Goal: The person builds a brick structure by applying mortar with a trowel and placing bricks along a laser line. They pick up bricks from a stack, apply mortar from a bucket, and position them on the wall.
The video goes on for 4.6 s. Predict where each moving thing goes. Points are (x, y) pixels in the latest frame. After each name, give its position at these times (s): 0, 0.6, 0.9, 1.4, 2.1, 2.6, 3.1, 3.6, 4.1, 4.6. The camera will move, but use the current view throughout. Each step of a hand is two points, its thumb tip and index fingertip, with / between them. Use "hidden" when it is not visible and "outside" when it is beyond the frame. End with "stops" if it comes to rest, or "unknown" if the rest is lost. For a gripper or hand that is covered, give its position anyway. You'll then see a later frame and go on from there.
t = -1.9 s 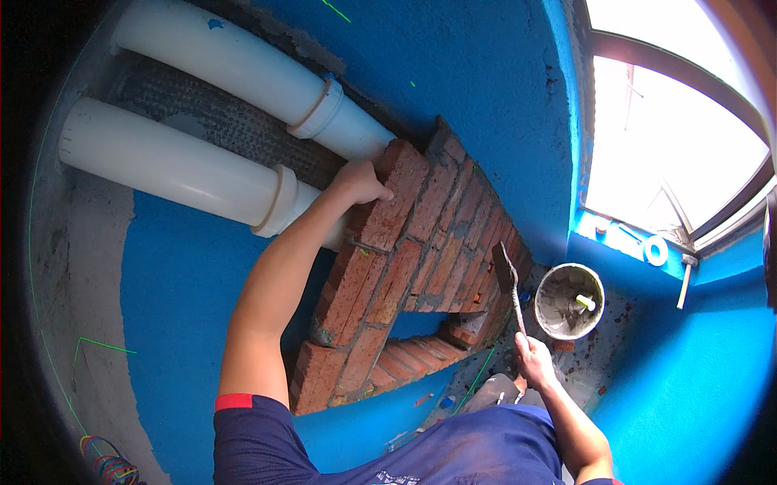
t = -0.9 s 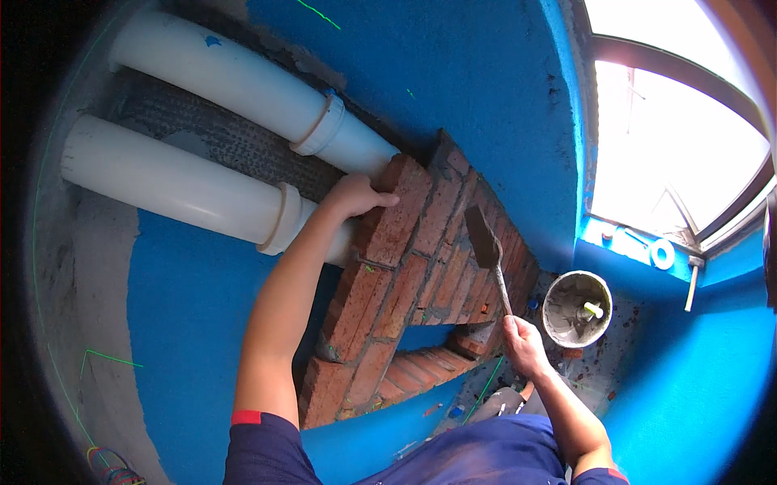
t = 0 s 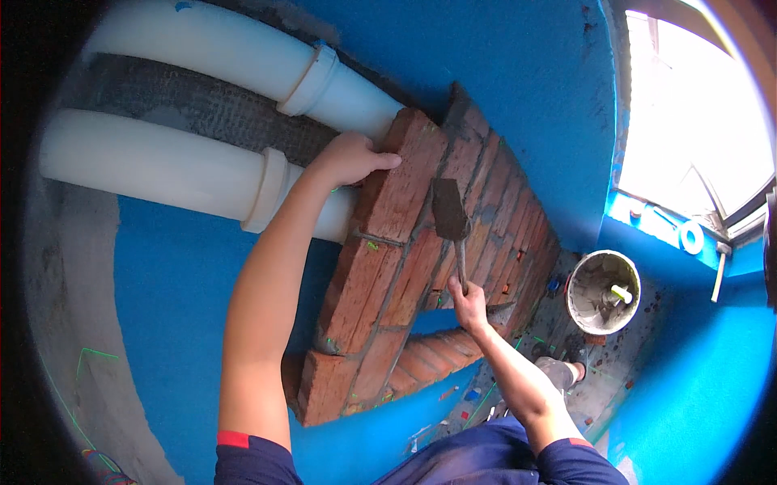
metal brick trowel: (454, 227) (431, 266) (483, 292) (562, 304) (435, 290) (429, 296) (460, 279) (517, 272) (524, 272) (535, 261)
left hand: (398, 161)/(374, 164) (401, 158)/(373, 161) (390, 161)/(365, 150) (350, 270)/(333, 254) (353, 275)/(339, 272) (353, 276)/(341, 274) (343, 218)/(329, 215) (315, 131)/(300, 130) (132, 255)/(113, 234) (206, 381)/(205, 372)
right hand: (451, 279)/(455, 295) (428, 320)/(436, 332) (486, 351)/(488, 352) (560, 351)/(562, 350) (451, 342)/(459, 350) (448, 346)/(456, 354) (471, 335)/(475, 344) (513, 328)/(509, 343) (524, 329)/(517, 336) (538, 322)/(539, 339)

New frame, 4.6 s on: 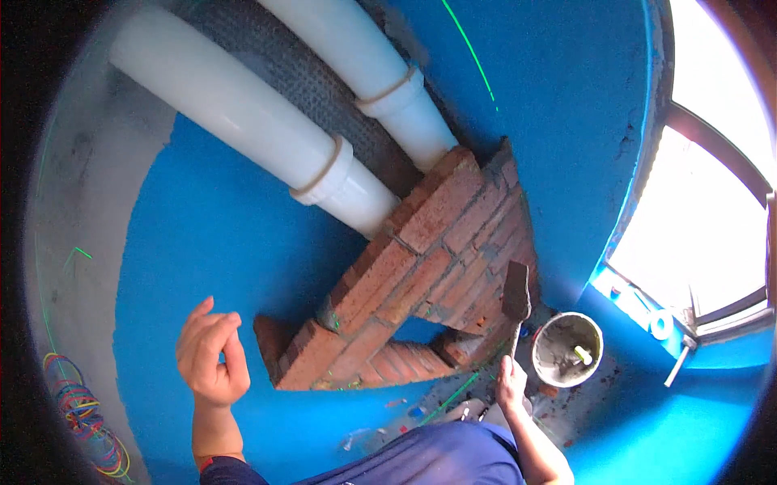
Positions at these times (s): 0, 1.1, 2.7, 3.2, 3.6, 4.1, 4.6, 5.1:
metal brick trowel: (517, 306) (570, 389) (485, 400) (501, 376) (487, 392) (483, 402) (480, 443) (471, 402)
red brick: hidden hidden (491, 438) (490, 433) (484, 434) (475, 452) (482, 452) (498, 452)
left hand: (227, 326)/(234, 318) outside (505, 453)/(506, 461) (501, 439)/(493, 455) (497, 442)/(490, 446) (478, 465)/(478, 464) (482, 462)/(485, 462) (495, 460)/(498, 455)
right hand: (506, 358)/(502, 373) (568, 395)/(574, 414) (500, 410)/(513, 403) (524, 389)/(533, 381) (505, 399)/(512, 397) (496, 401)/(503, 395) (489, 431)/(492, 427) (484, 400)/(495, 392)

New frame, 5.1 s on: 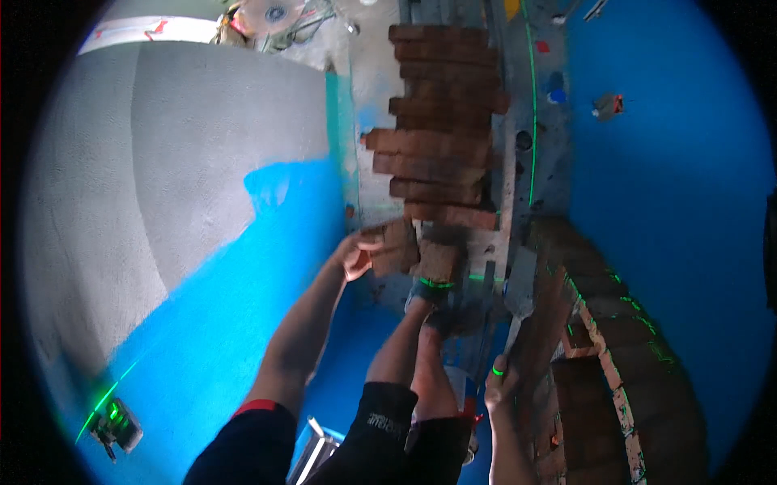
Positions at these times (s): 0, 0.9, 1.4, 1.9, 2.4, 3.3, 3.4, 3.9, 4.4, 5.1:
metal brick trowel: (520, 303) (505, 402) outside outside outside outside outside outside outside outside
red brick: (392, 246) (353, 360) outside hidden outside hidden hidden outside hidden hidden
left hand: (380, 243)/(388, 234) (338, 359)/(366, 331) outside unknown
right hand: (500, 358)/(493, 370) (475, 453)/(465, 456) outside outside outside outside outside outside outside outside

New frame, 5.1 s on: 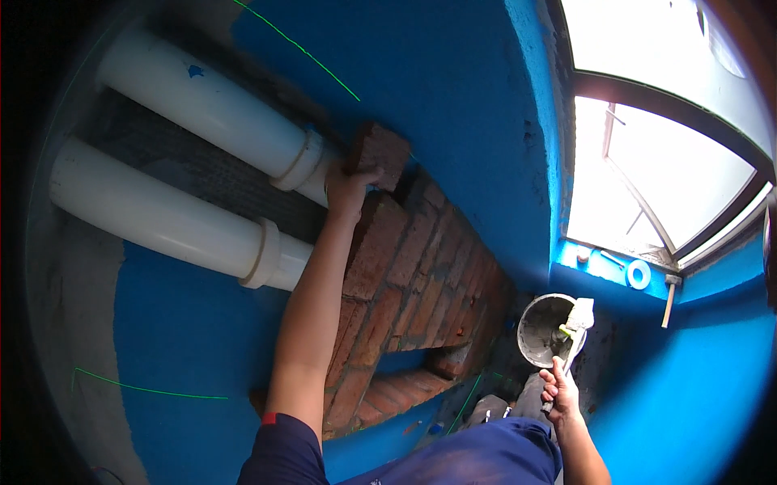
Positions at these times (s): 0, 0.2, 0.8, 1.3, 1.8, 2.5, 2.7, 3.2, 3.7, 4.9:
metal brick trowel: (578, 332) (577, 334) (576, 329) (573, 321) (540, 328) (434, 446) (424, 457) (401, 446) (391, 466) (356, 472)
red brick: (381, 156) (383, 159) (382, 159) (375, 185) (440, 401) (456, 462) (461, 463) (441, 475) (424, 479) (424, 481)
left hand: (380, 168)/(365, 157) (384, 171)/(365, 156) (382, 171)/(364, 159) (363, 184)/(355, 171) (414, 388)/(436, 379) (437, 470)/(445, 457) (446, 474)/(456, 460) (427, 484)/(436, 470) outside/(419, 479) outside/(419, 480)
right hand: (559, 362)/(554, 360) (560, 362)/(555, 362) (560, 357)/(554, 359) (557, 360)/(554, 359) (561, 396)/(554, 396) (464, 423)/(472, 417) (443, 436)/(449, 428) (421, 431)/(433, 420) (407, 458)/(417, 446) (384, 476)/(388, 468)

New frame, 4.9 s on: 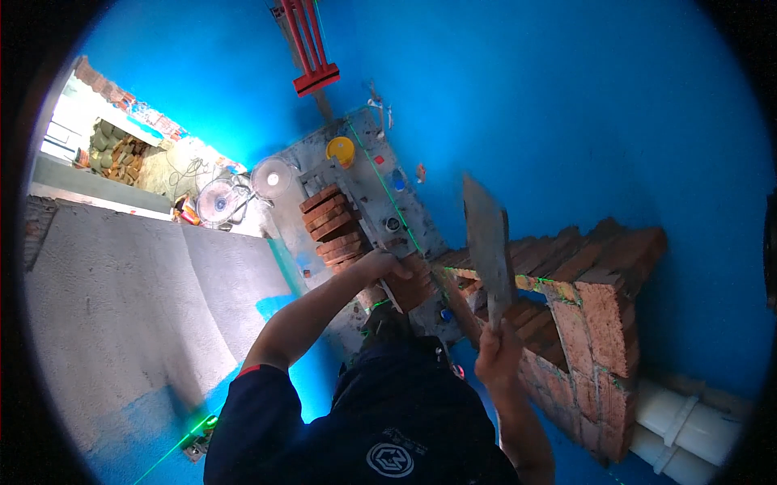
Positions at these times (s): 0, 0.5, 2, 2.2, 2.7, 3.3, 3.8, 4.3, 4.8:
metal brick trowel: (493, 261) (467, 273) (452, 288) (456, 285) (465, 318) (444, 418) (371, 423) (359, 404) (381, 410)
red brick: (409, 281) (410, 280) (414, 282) (407, 279) (416, 269) (466, 325) outside (610, 481) (615, 460)
left hand: (410, 276)/(407, 262) (408, 274)/(402, 265) (417, 273)/(416, 269) (401, 271)/(407, 255) (396, 267)/(414, 244) (451, 300)/(468, 305) (621, 469)/(631, 448) (614, 483)/(618, 476) (613, 469)/(625, 454)
right hand: (482, 330)/(479, 319) (471, 337)/(470, 328) (466, 333)/(473, 332) (473, 333)/(476, 326) (477, 355)/(480, 360) (435, 418)/(429, 422) (350, 422)/(336, 425) (338, 399)/(325, 399) (360, 405)/(349, 401)

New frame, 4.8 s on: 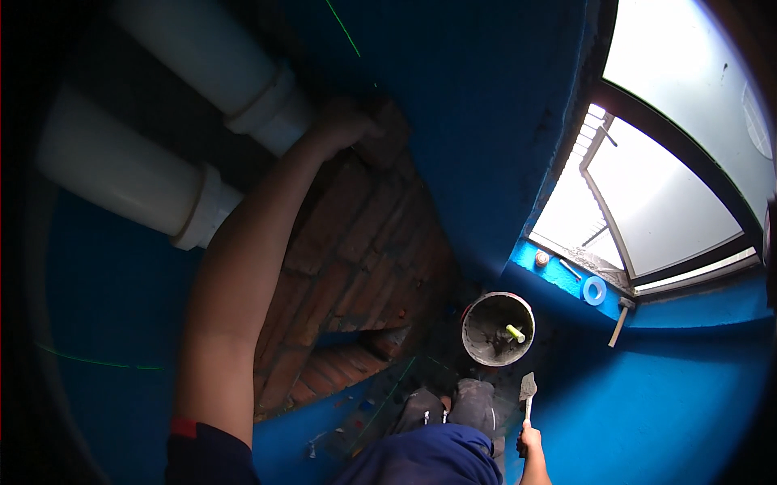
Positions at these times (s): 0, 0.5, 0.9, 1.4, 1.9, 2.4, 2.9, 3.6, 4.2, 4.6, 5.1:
metal brick trowel: (528, 394) (527, 400) (525, 392) (496, 339) (483, 334) (485, 346) (481, 361) (500, 359) (487, 349) (492, 343) (504, 346)
red brick: (382, 133) (376, 141) (387, 139) (432, 354) (395, 404) (420, 351) (466, 333) (472, 339) (454, 357) (437, 368) (447, 366)
left hand: (387, 131)/(370, 118) (376, 141)/(365, 128) (372, 130)/(370, 126) (421, 356)/(420, 342) (387, 406)/(386, 399) (405, 353)/(414, 355) (451, 339)/(458, 347) (452, 340)/(457, 346) (445, 353)/(444, 360) (420, 365)/(429, 370) (429, 372)/(446, 352)
right hand: (526, 419)/(522, 434) (523, 424)/(519, 439) (522, 410)/(524, 422) (501, 361)/(502, 366) (491, 349)/(493, 354) (506, 375)/(508, 388) (481, 414)/(488, 403) (500, 407)/(504, 395) (528, 389)/(529, 378) (510, 382)/(514, 379) (534, 388)/(525, 401)

